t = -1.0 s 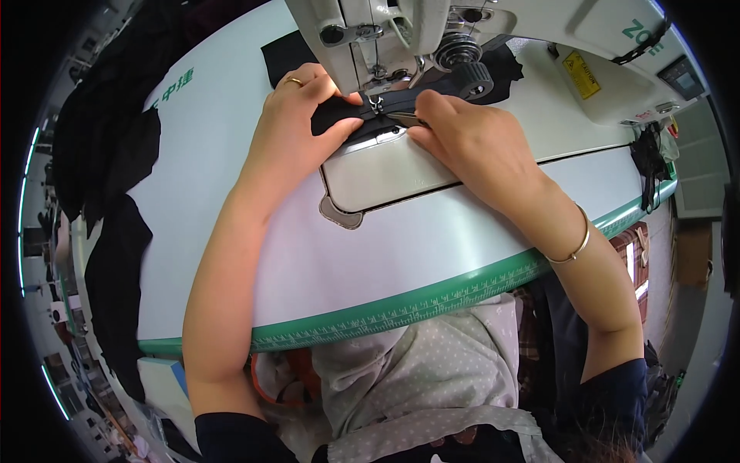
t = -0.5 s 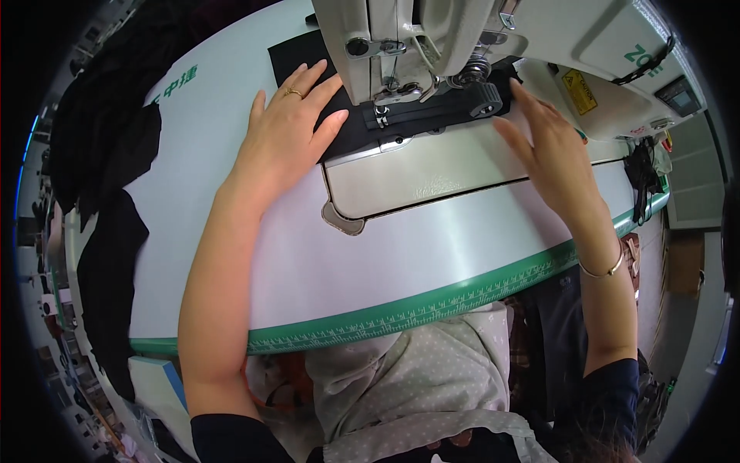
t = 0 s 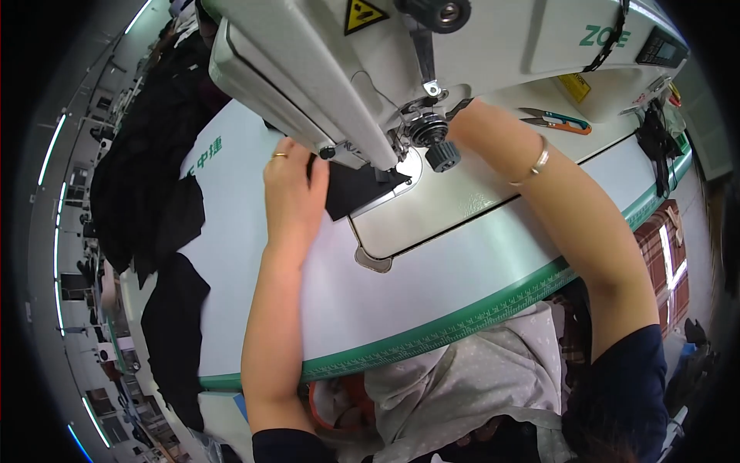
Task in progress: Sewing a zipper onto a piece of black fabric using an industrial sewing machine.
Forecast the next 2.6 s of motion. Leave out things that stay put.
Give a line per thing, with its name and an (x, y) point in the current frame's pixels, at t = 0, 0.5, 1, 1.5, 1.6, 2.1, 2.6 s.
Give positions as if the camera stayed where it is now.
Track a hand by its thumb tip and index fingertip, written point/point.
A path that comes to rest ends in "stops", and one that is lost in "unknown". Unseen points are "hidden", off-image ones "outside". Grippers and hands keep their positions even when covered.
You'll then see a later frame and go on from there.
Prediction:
black fabric piece with zipper: (356, 185) (352, 197) (334, 193) (317, 205) (320, 206) (296, 190) (291, 186)
left hand: (320, 163)/(317, 146) (313, 114)/(318, 95) (245, 176)/(250, 164) (264, 236)/(294, 199) (272, 243)/(300, 206) (278, 247)/(298, 203) (403, 250)/(359, 185)
right hand: (428, 139)/(440, 130) (335, 311)/(298, 239) (328, 303)/(301, 232) (357, 300)/(329, 253) (356, 295)/(330, 252) (420, 205)/(414, 189) (427, 207)/(409, 190)

